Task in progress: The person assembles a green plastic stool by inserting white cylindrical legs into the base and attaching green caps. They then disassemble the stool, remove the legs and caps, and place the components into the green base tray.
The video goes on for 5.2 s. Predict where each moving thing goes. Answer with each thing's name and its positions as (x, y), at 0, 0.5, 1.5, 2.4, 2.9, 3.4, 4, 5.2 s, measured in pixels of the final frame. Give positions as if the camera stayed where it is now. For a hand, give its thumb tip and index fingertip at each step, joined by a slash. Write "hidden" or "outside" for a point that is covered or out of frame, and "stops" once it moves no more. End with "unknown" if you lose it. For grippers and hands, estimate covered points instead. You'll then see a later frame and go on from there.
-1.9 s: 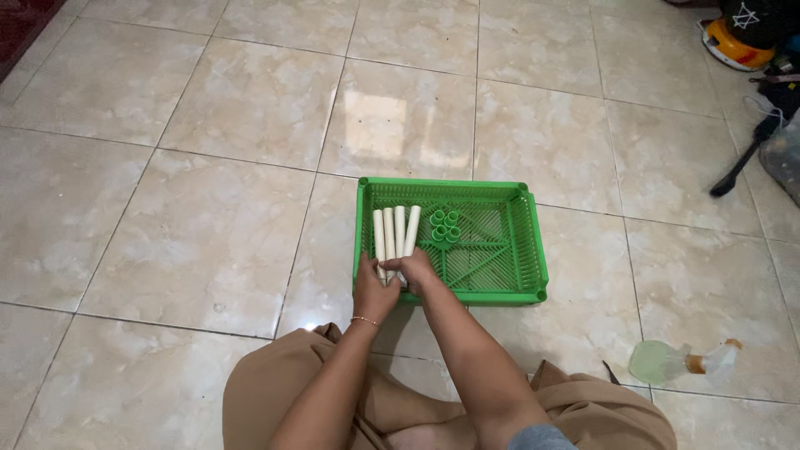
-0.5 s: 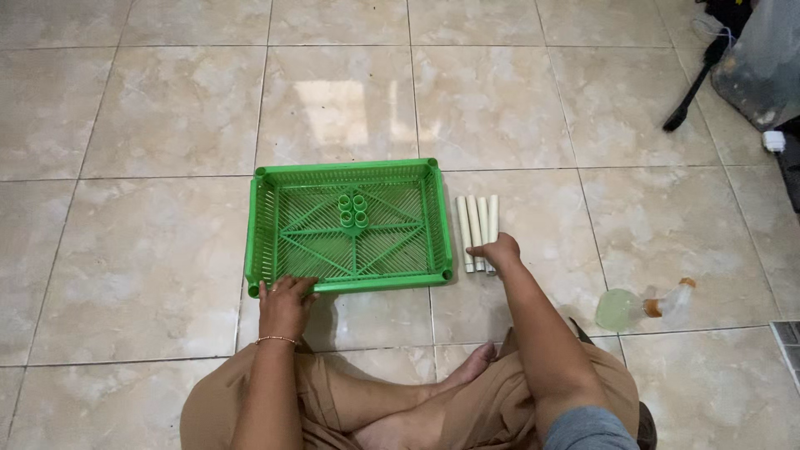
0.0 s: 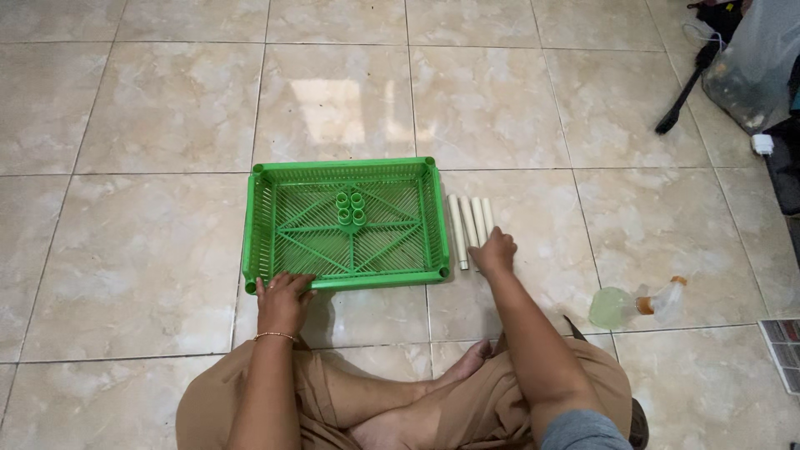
green plastic tray: (348, 225) (348, 225) (348, 225) (348, 225) (348, 225) (331, 243) (339, 236) (341, 255)
bunch of green caps: (350, 209) (350, 209) (339, 209) (517, 233) (510, 243) stops
left hand: (315, 292)/(312, 277) (315, 296)/(312, 280) (334, 310)/(315, 283) (330, 296)/(314, 281) (331, 296)/(314, 281) (338, 290)/(312, 269) (267, 278)/(255, 287) (267, 222)/(236, 225)
right hand: (467, 247)/(495, 229) (457, 243)/(479, 222) (337, 228)/(343, 217) (494, 237)/(508, 235) (519, 229)/(532, 224) (478, 260)/(483, 259) (440, 257)/(450, 259) (431, 212)/(447, 217)

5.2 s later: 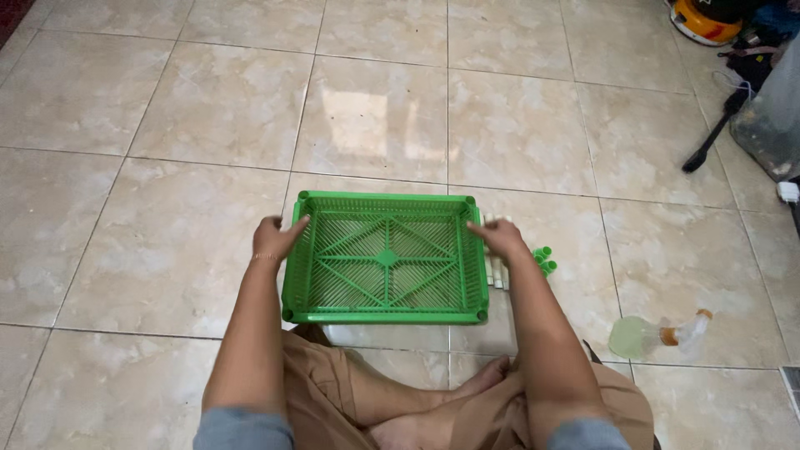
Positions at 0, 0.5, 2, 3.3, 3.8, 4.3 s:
green plastic tray: (386, 257) (388, 257) (377, 254) (210, 229) (228, 227) (228, 227)
left hand: (309, 220)/(278, 219) (306, 218)/(298, 215) (301, 222)/(282, 199) (206, 292)/(194, 304) (285, 269)/(229, 276) (324, 284)/(296, 265)
right hand: (467, 226)/(482, 232) (465, 220)/(468, 210) (473, 220)/(477, 207) (463, 289)/(473, 279) (484, 273)/(494, 274) (515, 273)/(521, 275)

